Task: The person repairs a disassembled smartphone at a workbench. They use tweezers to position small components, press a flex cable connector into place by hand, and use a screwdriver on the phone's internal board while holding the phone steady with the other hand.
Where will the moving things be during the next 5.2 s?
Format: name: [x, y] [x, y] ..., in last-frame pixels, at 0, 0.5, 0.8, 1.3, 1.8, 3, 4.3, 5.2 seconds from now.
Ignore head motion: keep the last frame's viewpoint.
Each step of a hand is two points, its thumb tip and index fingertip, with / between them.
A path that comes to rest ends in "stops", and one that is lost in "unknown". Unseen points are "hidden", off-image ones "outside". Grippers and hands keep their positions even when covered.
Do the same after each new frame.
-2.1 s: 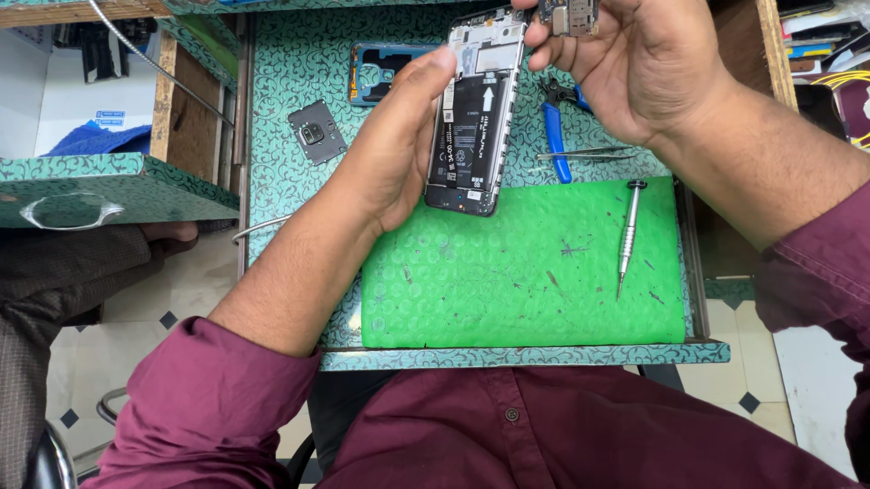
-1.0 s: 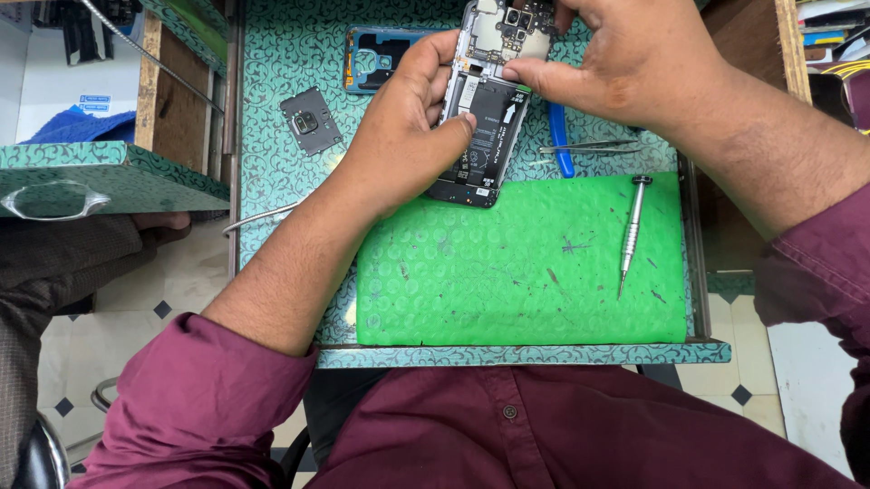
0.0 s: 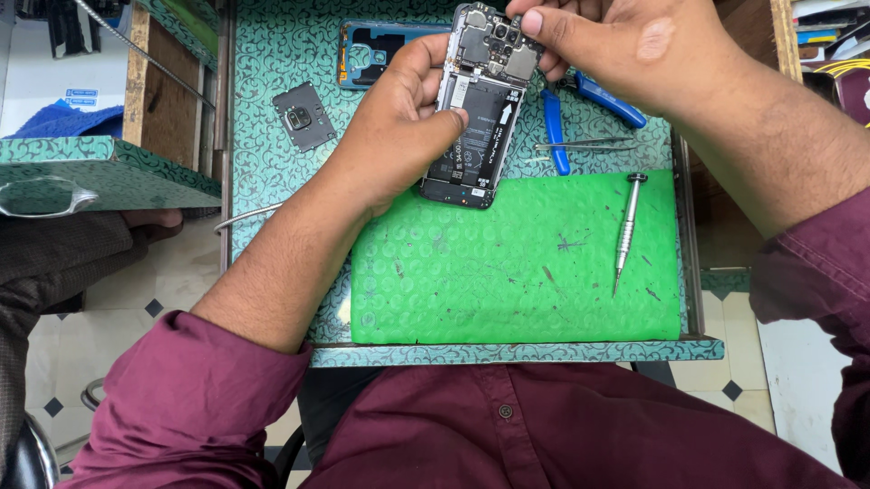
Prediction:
opened smartphone body with battery: [480, 109] [482, 111] [483, 111] [478, 118] [480, 121] [482, 124] stops
phone motherboard with cameras: [496, 48] [495, 50] [496, 48] [491, 56] [492, 60] stops
left hand: [461, 117]/[471, 42] [462, 116]/[476, 48] [460, 73]/[478, 53] [449, 58]/[465, 64] [448, 63]/[463, 68] [453, 90]/[468, 60] [467, 89]/[476, 66] [460, 86]/[472, 57]
right hand: [530, 19]/[514, 13] [525, 26]/[517, 18] [527, 32]/[522, 18] [520, 39]/[513, 28] [518, 66]/[500, 24] [511, 88]/[497, 47] [518, 88]/[500, 44] [516, 83]/[501, 38]

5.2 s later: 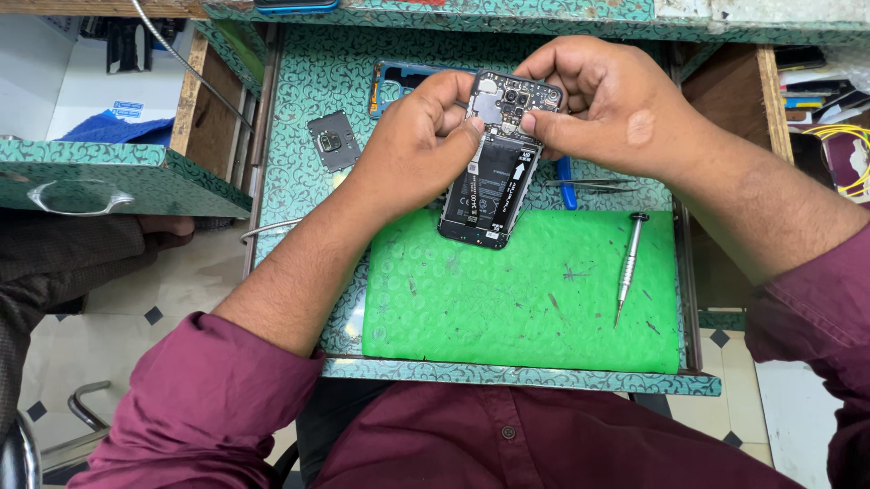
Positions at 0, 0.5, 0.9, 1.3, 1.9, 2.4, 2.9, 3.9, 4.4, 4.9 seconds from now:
right hand: [530, 126]/[518, 85] [530, 128]/[518, 86] [527, 128]/[516, 88] [526, 129]/[515, 90] [527, 143]/[499, 75] [519, 136]/[502, 81] [521, 136]/[507, 91] [525, 135]/[498, 78] [522, 136]/[494, 81] [520, 139]/[493, 83]

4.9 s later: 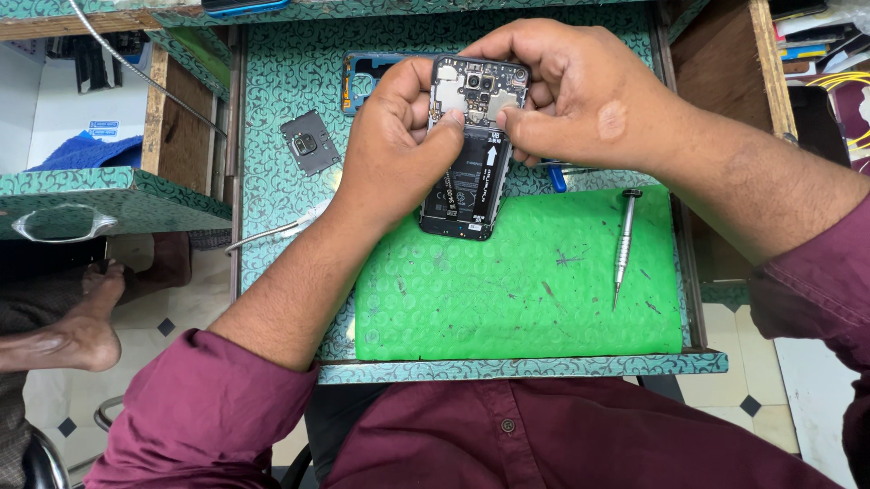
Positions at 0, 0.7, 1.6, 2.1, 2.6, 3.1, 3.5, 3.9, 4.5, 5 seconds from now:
opened smartphone body with battery: [473, 148] [474, 148] [421, 106] [395, 78] [404, 68] [466, 66] [473, 69] [467, 100] [464, 218] [464, 251]
phone motherboard with cameras: [480, 91] [482, 91] [411, 40] [349, 17] [354, 19] [419, 39] [421, 40] [417, 84] [413, 221] [418, 257]
left hand: [458, 115]/[459, 83] [459, 105]/[462, 85] [378, 39]/[402, 31] [313, 20]/[337, 21] [326, 26]/[350, 16] [394, 60]/[400, 23] [456, 120]/[378, 15] [462, 138]/[414, 59] [391, 46]/[395, 45] [392, 83]/[395, 69]
right hand: [501, 120]/[468, 63] [497, 112]/[466, 65] outside/[559, 21] [521, 35]/[519, 36] [503, 67]/[502, 25] [482, 148]/[483, 17] [505, 131]/[479, 28] [503, 148]/[460, 63] [517, 255]/[448, 175] [513, 285]/[437, 207]

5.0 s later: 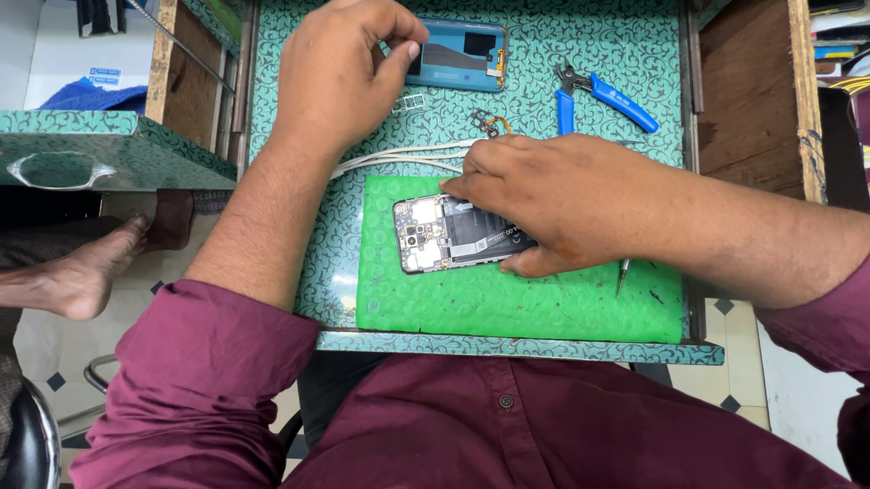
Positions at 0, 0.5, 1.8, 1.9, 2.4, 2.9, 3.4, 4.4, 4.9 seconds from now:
blue phone back cover: [449, 56] [449, 56] [459, 66] [459, 66] [463, 65] [464, 69] stops
small black phone component: hidden hidden hidden hidden hidden [525, 81] [510, 69] [425, 147] [408, 202]
left hand: [409, 51]/[414, 37] [303, 24]/[303, 15] [384, 75]/[384, 57] [387, 74]/[387, 54] [397, 77]/[395, 51] unknown
right hand: [516, 268]/[446, 184] [519, 111]/[510, 73] [543, 71]/[541, 58] [534, 72]/[534, 57] [530, 73]/[538, 67] [528, 75]/[527, 72] [523, 57]/[527, 71] [506, 194]/[493, 169] [514, 266]/[486, 172]

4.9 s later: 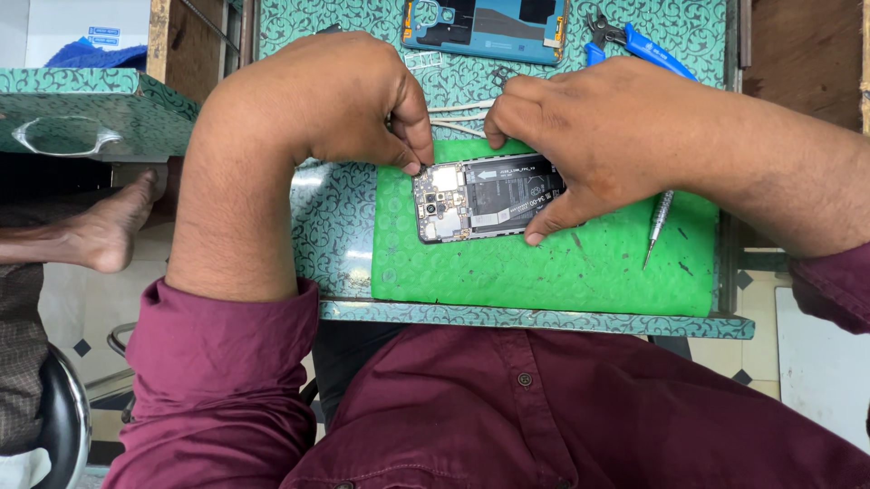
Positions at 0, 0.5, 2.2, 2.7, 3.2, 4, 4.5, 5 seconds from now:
opened smartphone body with battery: [496, 197] [513, 187] [516, 194] stops
phone motherboard with cameras: [442, 202] [455, 189] stops
small black phone component: [423, 168] [437, 157] hidden hidden hidden hidden hidden hidden
small silver camera module: hidden hidden [550, 43] [550, 43] [550, 43] [543, 34] [514, 47] [514, 58]
left hand: [407, 173]/[423, 155] [421, 149]/[437, 138] [422, 50]/[416, 35] [437, 85]/[436, 70] [415, 83]/[399, 69] [442, 61]/[422, 50] [494, 57]/[505, 21] [503, 66]/[495, 40]
right hand: [533, 237]/[505, 136] [554, 228]/[551, 132] unknown

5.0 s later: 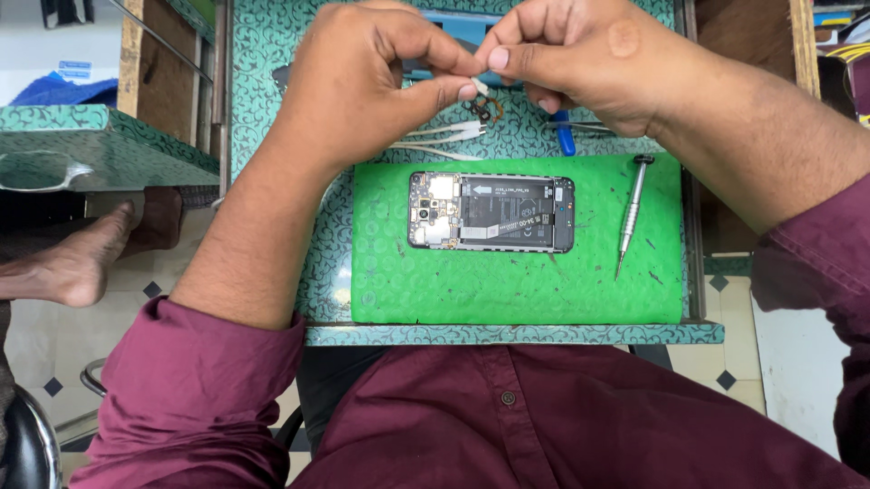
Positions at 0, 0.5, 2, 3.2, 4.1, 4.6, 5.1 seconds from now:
small silver camera module: [480, 84] [472, 59] [471, 103] [424, 177] stops
left hand: [471, 90]/[462, 67] [460, 65]/[462, 67] [455, 110]/[455, 96] [416, 183]/[411, 164] stops
right hand: [490, 57]/[490, 71] [499, 72]/[498, 57] [486, 102]/[486, 85] [467, 200]/[442, 170] [464, 203]/[441, 178] stops

